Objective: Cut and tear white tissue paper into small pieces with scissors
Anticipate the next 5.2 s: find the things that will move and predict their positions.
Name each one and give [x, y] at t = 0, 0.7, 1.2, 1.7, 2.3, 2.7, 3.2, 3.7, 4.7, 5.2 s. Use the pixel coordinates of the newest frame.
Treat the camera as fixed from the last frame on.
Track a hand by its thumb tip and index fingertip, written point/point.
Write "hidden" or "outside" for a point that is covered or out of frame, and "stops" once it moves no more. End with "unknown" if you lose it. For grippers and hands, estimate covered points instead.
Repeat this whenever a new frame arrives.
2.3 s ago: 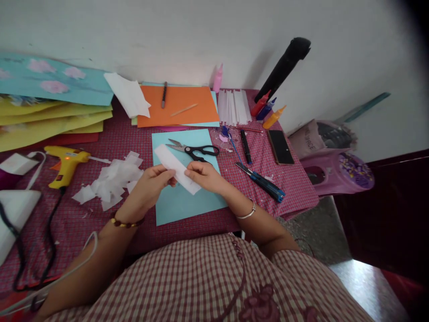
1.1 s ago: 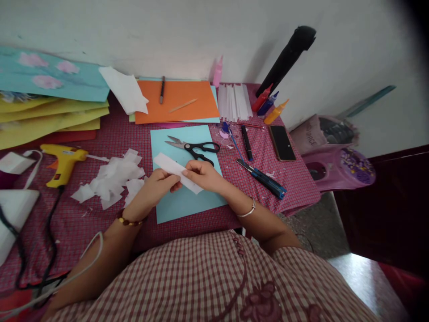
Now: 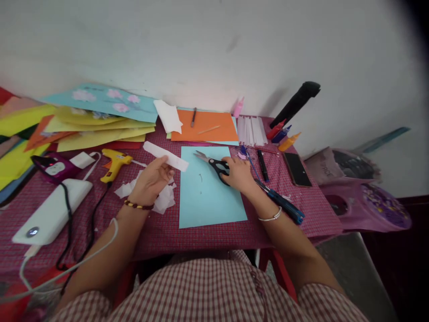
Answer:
black-handled scissors: [214, 165] [207, 184] [206, 184] [207, 183] [203, 184] [207, 181] [204, 183] [207, 179] [216, 169] [224, 166]
white tissue paper strip: [166, 157] [157, 157] [165, 159] [173, 162] [172, 162] [180, 167] [184, 172] [189, 177] [182, 162] [197, 174]
left hand: [169, 158]/[165, 158] [153, 158]/[150, 157] [162, 161]/[160, 160] [174, 164]/[168, 165] [173, 161]/[170, 164] [188, 171]/[187, 176] [191, 174]/[188, 180] [197, 183]/[196, 186] [184, 172]/[180, 166] [198, 184]/[197, 180]
right hand: [222, 173]/[223, 161] [223, 195]/[203, 192] [220, 194]/[204, 191] [222, 187]/[197, 188] [219, 190]/[195, 196] [220, 184]/[197, 191] [219, 187]/[196, 193] [219, 183]/[200, 189] [222, 176]/[221, 166] [195, 175]/[195, 173]

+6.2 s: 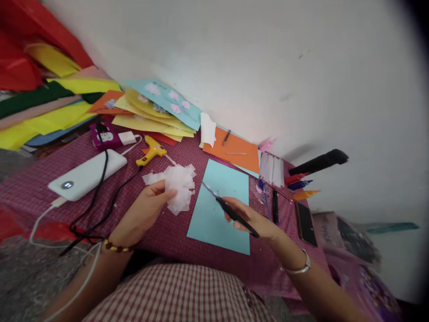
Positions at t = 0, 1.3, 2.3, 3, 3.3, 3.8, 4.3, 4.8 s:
black-handled scissors: [227, 207] [202, 204] [201, 217] [200, 213] [200, 207] [204, 211] [199, 215] [199, 215]
white tissue paper strip: [175, 183] [169, 202] [176, 202] [171, 202] [167, 197] [168, 197] [174, 199] [172, 201]
left hand: [180, 191]/[182, 184] [167, 207]/[163, 209] [174, 204]/[170, 207] [173, 200]/[168, 204] [167, 200]/[168, 202] [165, 198]/[161, 199] [176, 199]/[170, 203] [177, 198]/[173, 201]
right hand: [232, 225]/[221, 201] [209, 219]/[198, 203] [208, 233]/[194, 216] [205, 228]/[195, 215] [204, 220]/[197, 211] [212, 228]/[198, 212] [203, 231]/[191, 214] [206, 230]/[192, 215]

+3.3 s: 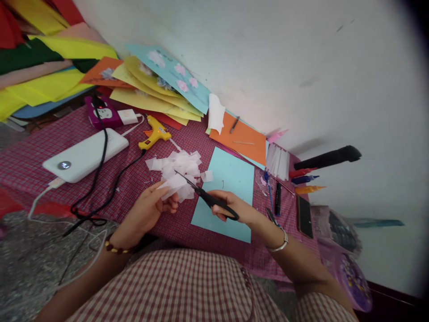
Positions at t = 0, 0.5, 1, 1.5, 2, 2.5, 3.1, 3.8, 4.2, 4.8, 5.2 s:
black-handled scissors: [207, 197] [212, 202] [206, 205] [206, 205] [220, 203] [238, 212] [238, 181] stops
white tissue paper strip: [173, 185] [174, 184] [181, 188] [178, 189] [178, 187] [207, 188] [222, 183] [222, 193] [215, 197] [211, 203] [168, 160]
left hand: [173, 188]/[174, 190] [171, 185]/[166, 186] [183, 187]/[177, 191] [183, 186]/[179, 189] [178, 188]/[176, 181] [217, 182]/[213, 181] [224, 183]/[220, 174] [220, 200]/[225, 193] [209, 183]/[210, 190] [208, 205]/[212, 206] [170, 164]/[168, 161]
right hand: [211, 211]/[203, 200] [221, 219]/[204, 201] [212, 222]/[197, 203] [215, 221]/[198, 204] [239, 221]/[214, 211] [263, 234]/[229, 213] [238, 194]/[239, 184] [220, 198]/[213, 198] [215, 202]/[212, 207] [210, 209]/[208, 214] [211, 204]/[205, 203]

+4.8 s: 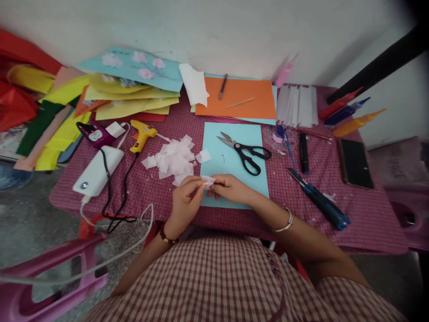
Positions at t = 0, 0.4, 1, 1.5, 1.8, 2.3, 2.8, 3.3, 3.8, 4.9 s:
white tissue paper strip: [208, 182] [155, 155] [159, 163] [208, 179] [185, 173] hidden hidden hidden hidden hidden
small white tissue square: hidden hidden hidden hidden hidden hidden [165, 163] [210, 191] [209, 190] [208, 188]
left hand: [203, 185]/[208, 185] [156, 158]/[155, 156] [168, 165]/[166, 164] [205, 177]/[205, 176] [183, 169]/[182, 169] [174, 172]/[176, 161] [164, 164]/[162, 167] [207, 192]/[199, 193] [205, 191]/[199, 191] [206, 189]/[206, 190]
right hand: [211, 188]/[209, 193] [212, 183]/[205, 183] [211, 183]/[205, 184] [209, 181]/[210, 178] [212, 176]/[216, 178] [213, 178]/[212, 179] [213, 179]/[211, 180] [212, 181]/[212, 186] [211, 181]/[211, 181] [210, 187]/[213, 185]

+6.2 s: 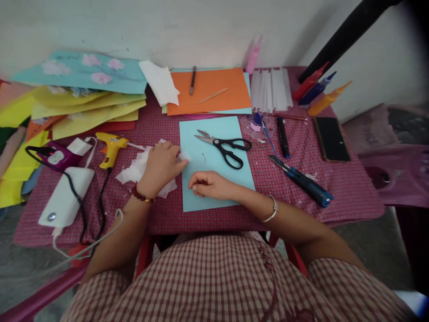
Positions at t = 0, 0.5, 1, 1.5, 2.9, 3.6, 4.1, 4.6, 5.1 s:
small white tissue square: [184, 157] [184, 157] [184, 157] [184, 159] [201, 170] hidden hidden hidden hidden
left hand: [185, 161]/[181, 159] [182, 155]/[182, 151] [182, 156]/[183, 141] [182, 159]/[179, 154] [201, 168]/[200, 168] [131, 157]/[129, 160] [149, 163]/[140, 162] [132, 160]/[134, 166] [163, 188]/[170, 169]
right hand: [194, 189]/[191, 190] [200, 174]/[196, 171] [199, 172]/[196, 168] [199, 170]/[196, 165] [202, 161]/[208, 163] [203, 170]/[203, 170] [203, 166]/[203, 168] stops

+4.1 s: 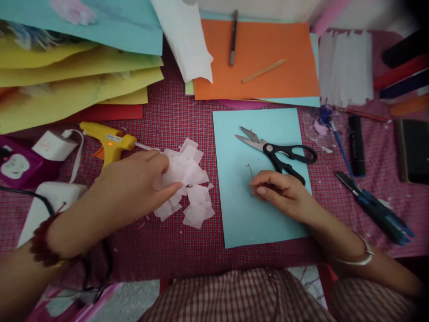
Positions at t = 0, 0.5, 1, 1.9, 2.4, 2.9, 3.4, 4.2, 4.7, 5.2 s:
pile of white tissue pieces: [185, 179] [185, 179] [185, 179] [185, 179] [185, 179] [176, 165] [168, 173] [180, 176] [179, 184] [177, 191]
left hand: [174, 180]/[159, 177] [152, 182]/[153, 187] [197, 219]/[206, 191] [156, 189]/[138, 190] [96, 196]/[98, 187] unknown
right hand: [256, 189]/[250, 188] [254, 193]/[250, 190] [250, 189]/[245, 189] [252, 187]/[244, 187] [248, 186]/[242, 183] [194, 173]/[184, 134] [182, 174]/[175, 169] [217, 168]/[211, 153] [215, 168]/[210, 147] [232, 167]/[223, 161]

